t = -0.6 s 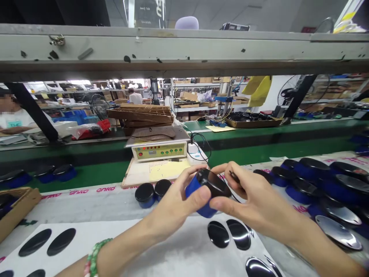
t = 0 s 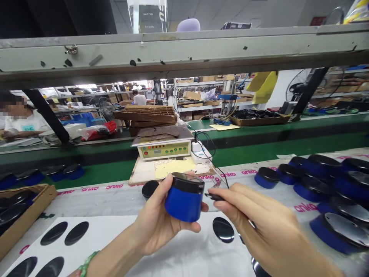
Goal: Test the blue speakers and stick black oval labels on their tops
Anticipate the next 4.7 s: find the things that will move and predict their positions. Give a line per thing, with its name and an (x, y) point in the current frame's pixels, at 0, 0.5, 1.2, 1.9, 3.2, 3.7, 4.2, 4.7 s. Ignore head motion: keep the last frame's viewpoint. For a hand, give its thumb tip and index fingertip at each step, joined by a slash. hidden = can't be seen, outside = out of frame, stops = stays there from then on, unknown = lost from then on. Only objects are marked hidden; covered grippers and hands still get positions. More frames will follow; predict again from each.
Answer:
blue speaker with black top: (185, 198) (188, 197) (209, 209) (191, 185) hidden hidden hidden (179, 185)
blue speaker with black top: (267, 178) (267, 178) (267, 178) (267, 178) (193, 198) (205, 204) (204, 205) (219, 216)
black charging cable: (225, 180) (225, 183) (226, 185) (257, 211) (229, 186) (226, 184) (232, 190) (230, 185)
left hand: (173, 173)/(195, 175) (208, 215)/(184, 173) (209, 231)/(229, 235) (192, 193)/(193, 178) (206, 207)/(187, 172) (202, 191)/(201, 175) (215, 215)/(194, 181) (231, 254)/(252, 259)
right hand: (221, 200)/(210, 195) (224, 209)/(211, 195) (224, 224)/(212, 220) (285, 183)/(290, 197) (227, 211)/(225, 213) (246, 223)/(235, 213) (236, 219)/(232, 213) (237, 225)/(225, 214)

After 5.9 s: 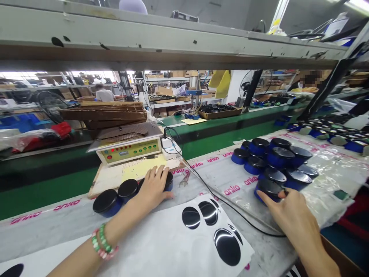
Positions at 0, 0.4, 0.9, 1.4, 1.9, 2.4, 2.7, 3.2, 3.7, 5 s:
blue speaker with black top: hidden (171, 206) (144, 214) (168, 219) (166, 217) (189, 207) (179, 172) (183, 179) hidden (178, 176)
blue speaker with black top: (240, 156) (240, 156) (240, 156) (240, 156) (240, 156) (240, 156) (240, 156) (220, 152) (161, 189) (165, 205)
black charging cable: hidden (196, 185) (183, 182) (184, 179) (185, 181) (194, 176) (224, 190) (220, 178) (183, 172) (182, 174)
left hand: (180, 192)/(178, 172) (166, 176)/(187, 182) (146, 205)/(157, 184) (166, 241)/(184, 237) (158, 225)/(181, 227) (188, 223)/(201, 198) (190, 184)/(192, 164) (191, 168)/(190, 158) (148, 171)/(164, 172) (153, 234)/(186, 235)

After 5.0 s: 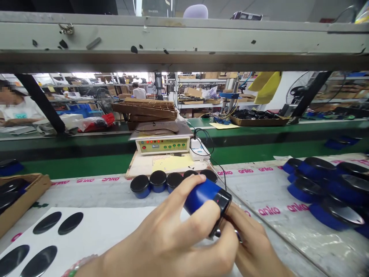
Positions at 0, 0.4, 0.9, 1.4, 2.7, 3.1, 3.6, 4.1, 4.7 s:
blue speaker with black top: (141, 186) (141, 186) (141, 186) (154, 174) (96, 187) stops
blue speaker with black top: (159, 182) (159, 182) (159, 182) (159, 182) (142, 185) (149, 189) (163, 198) (128, 183) (122, 183)
blue speaker with black top: (175, 182) (175, 182) (175, 182) (188, 181) (170, 183) (169, 182) (172, 181) stops
blue speaker with black top: (208, 202) (195, 204) (229, 190) hidden (226, 190) stops
blue speaker with black top: (336, 214) (336, 214) (336, 214) (336, 214) (336, 214) (336, 214) (336, 214) (338, 212) (180, 201)
black charging cable: (224, 177) (231, 189) (239, 178) (253, 191) (253, 191) (253, 191) (253, 191) (253, 191) (248, 188)
left hand: (199, 225)/(233, 238) (191, 212)/(202, 184) (235, 207)/(231, 176) (159, 183)/(154, 164) (142, 196)/(138, 172) (150, 194)/(147, 159) (159, 198)/(161, 172) (143, 186)/(145, 174) (168, 172)/(191, 185)
right hand: (222, 219)/(209, 208) (251, 232)/(238, 229) (247, 197)/(245, 199) (182, 179)/(180, 167) (165, 186)/(160, 181) (144, 188)/(143, 174) (158, 199)/(159, 181) (321, 197)/(326, 197) (239, 156)/(240, 152)

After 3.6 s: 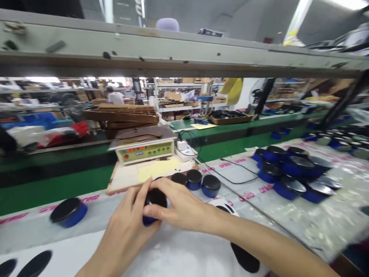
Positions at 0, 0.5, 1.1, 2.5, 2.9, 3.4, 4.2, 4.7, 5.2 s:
blue speaker with black top: (153, 206) (111, 199) (104, 200) stops
blue speaker with black top: (289, 187) (293, 186) (173, 205) (169, 210) (179, 218) (178, 222) (186, 199) hidden hidden
blue speaker with black top: (269, 172) (269, 172) (269, 172) (269, 172) (269, 172) (269, 172) (271, 171) (205, 207) (161, 199)
black charging cable: (236, 182) (236, 182) (230, 180) (223, 198) (223, 199) (230, 210) (248, 200) (224, 178) (210, 170)
left hand: (149, 207)/(149, 179) (130, 199)/(132, 185) (156, 179)/(180, 188) (188, 229)/(176, 180) (181, 234)/(206, 229) (183, 236)/(190, 206) (181, 207)/(187, 192) (188, 179)/(203, 176) (154, 179)/(177, 180)
right hand: (148, 209)/(147, 190) (281, 177)/(285, 177) (219, 152)/(220, 149) (191, 211)/(185, 218) (194, 220)/(181, 220) (197, 230)/(192, 238) (267, 167)/(277, 166) (209, 192)/(224, 189) (208, 214)/(188, 193)

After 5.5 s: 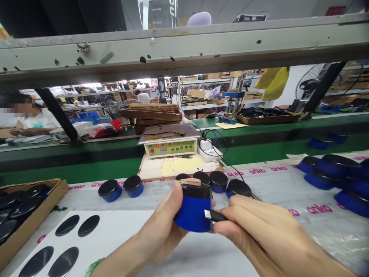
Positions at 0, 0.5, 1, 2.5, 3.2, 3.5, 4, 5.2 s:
blue speaker with black top: (182, 178) (182, 178) (182, 178) (182, 184) (181, 204) (178, 213) (110, 204) hidden
blue speaker with black top: (238, 189) (238, 189) (238, 189) (238, 189) (238, 189) (238, 189) hidden (222, 184)
blue speaker with black top: hidden hidden hidden (186, 208) (186, 208) (186, 208) (186, 208) (198, 198)
blue speaker with black top: (194, 206) (189, 200) (196, 207) (217, 198) (216, 199) stops
black charging cable: (239, 175) (239, 176) (238, 174) (235, 170) (226, 172) (225, 172) hidden (260, 219)
left hand: (177, 177)/(202, 182) (199, 218)/(191, 180) (205, 227)/(211, 200) (184, 194)/(185, 174) (193, 222)/(197, 190) (178, 229)/(182, 189) (144, 204)/(145, 182) (213, 209)/(212, 181)
right hand: (221, 221)/(228, 239) (221, 222)/(242, 247) (218, 212)/(208, 216) (219, 204)/(229, 203) (189, 199)/(188, 188) (187, 204)/(188, 188) unknown

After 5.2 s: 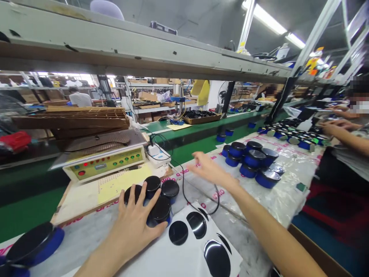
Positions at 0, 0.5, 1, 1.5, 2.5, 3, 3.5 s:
blue speaker with black top: (144, 215) (133, 220) stops
blue speaker with black top: (228, 152) (187, 164) (54, 265) (44, 272) (103, 225) (56, 215) (99, 215)
black charging cable: (199, 211) (215, 187) (143, 187) (146, 196) (154, 192) hidden hidden
left hand: (161, 220)/(159, 189) (145, 182)/(160, 175) (52, 221)/(101, 205) (64, 264)/(84, 209) (98, 252)/(113, 239) (81, 219)/(77, 191) (134, 239)/(139, 202)
right hand: (191, 165)/(192, 159) (190, 161)/(201, 157) (117, 224)/(115, 224) (106, 253)/(139, 255) (132, 228)/(120, 235) unknown

